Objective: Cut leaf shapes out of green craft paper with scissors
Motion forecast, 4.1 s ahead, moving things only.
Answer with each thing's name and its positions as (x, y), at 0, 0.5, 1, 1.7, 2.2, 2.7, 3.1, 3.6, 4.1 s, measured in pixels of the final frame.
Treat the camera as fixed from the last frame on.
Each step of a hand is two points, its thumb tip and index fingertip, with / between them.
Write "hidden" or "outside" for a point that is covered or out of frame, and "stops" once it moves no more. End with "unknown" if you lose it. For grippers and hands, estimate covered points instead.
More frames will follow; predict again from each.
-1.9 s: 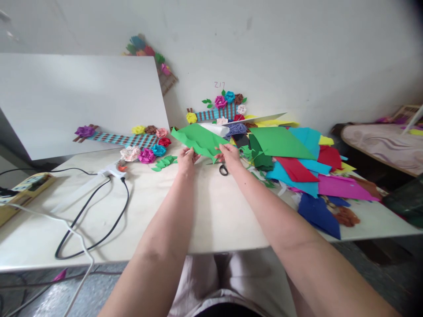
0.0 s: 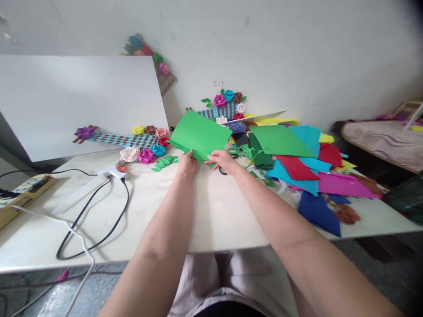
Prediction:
green craft paper sheet with cut edge: (200, 136) (211, 134) (209, 135) (212, 133) (209, 133) (210, 131) (206, 136) (207, 135) (206, 131)
left hand: (194, 149)/(191, 145) (202, 149)/(199, 147) (203, 151)/(203, 151) (207, 147)/(206, 146) (202, 145)/(203, 148) (204, 146)/(204, 148) (202, 145)/(199, 149) stops

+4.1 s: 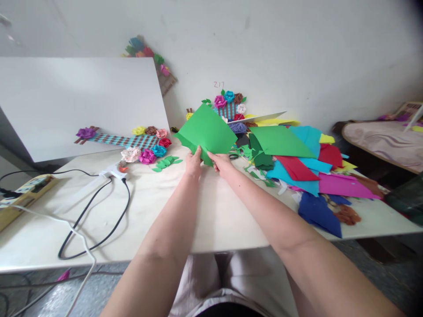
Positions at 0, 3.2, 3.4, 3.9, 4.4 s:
green craft paper sheet with cut edge: (206, 132) (192, 140) stops
black-handled scissors: (233, 157) (226, 162) (228, 162) (235, 150) (221, 160)
left hand: (201, 144)/(200, 147) (191, 151)/(190, 152) stops
right hand: (207, 152)/(211, 159) (234, 165)/(226, 161) (237, 167)/(231, 164) (228, 152)/(230, 153) (214, 161)/(219, 168)

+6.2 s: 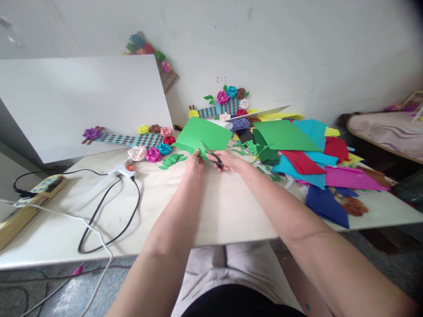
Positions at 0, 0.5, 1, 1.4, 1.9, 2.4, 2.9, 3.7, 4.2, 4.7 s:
right hand: (205, 155)/(210, 161) (204, 154)/(210, 161) (203, 154)/(210, 161) (202, 156)/(209, 161) (203, 156)/(210, 161) (203, 155)/(211, 160) (205, 158)/(211, 160) (208, 157)/(213, 160) (209, 153)/(214, 158) (204, 158)/(211, 152)

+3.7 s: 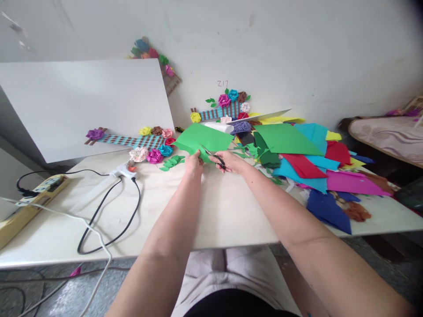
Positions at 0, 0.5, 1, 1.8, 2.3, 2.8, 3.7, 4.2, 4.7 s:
green craft paper sheet with cut edge: (203, 140) (206, 138) (206, 136) (209, 136) (209, 136) (209, 136) (211, 133) (214, 134) (215, 134)
left hand: (200, 149)/(195, 152) (203, 150)/(199, 151) (203, 149)/(197, 154) (205, 149)/(202, 150) (204, 149)/(202, 151) (203, 150)/(202, 150) (205, 148)/(203, 149) (208, 149)/(206, 150) (208, 150)/(206, 151)
right hand: (209, 159)/(214, 162) (210, 156)/(215, 161) (205, 160)/(212, 154) (213, 157)/(215, 161) (212, 158)/(217, 162) (212, 159)/(217, 161) (211, 157)/(218, 161) (214, 156)/(222, 161) (215, 157)/(221, 160)

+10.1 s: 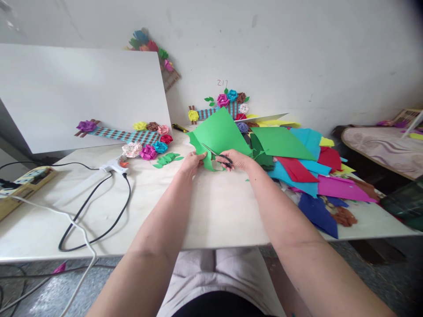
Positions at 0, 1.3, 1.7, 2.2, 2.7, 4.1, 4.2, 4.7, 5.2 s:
green craft paper sheet with cut edge: (219, 134) (219, 135) (219, 135) (218, 138) (218, 139) (217, 144) stops

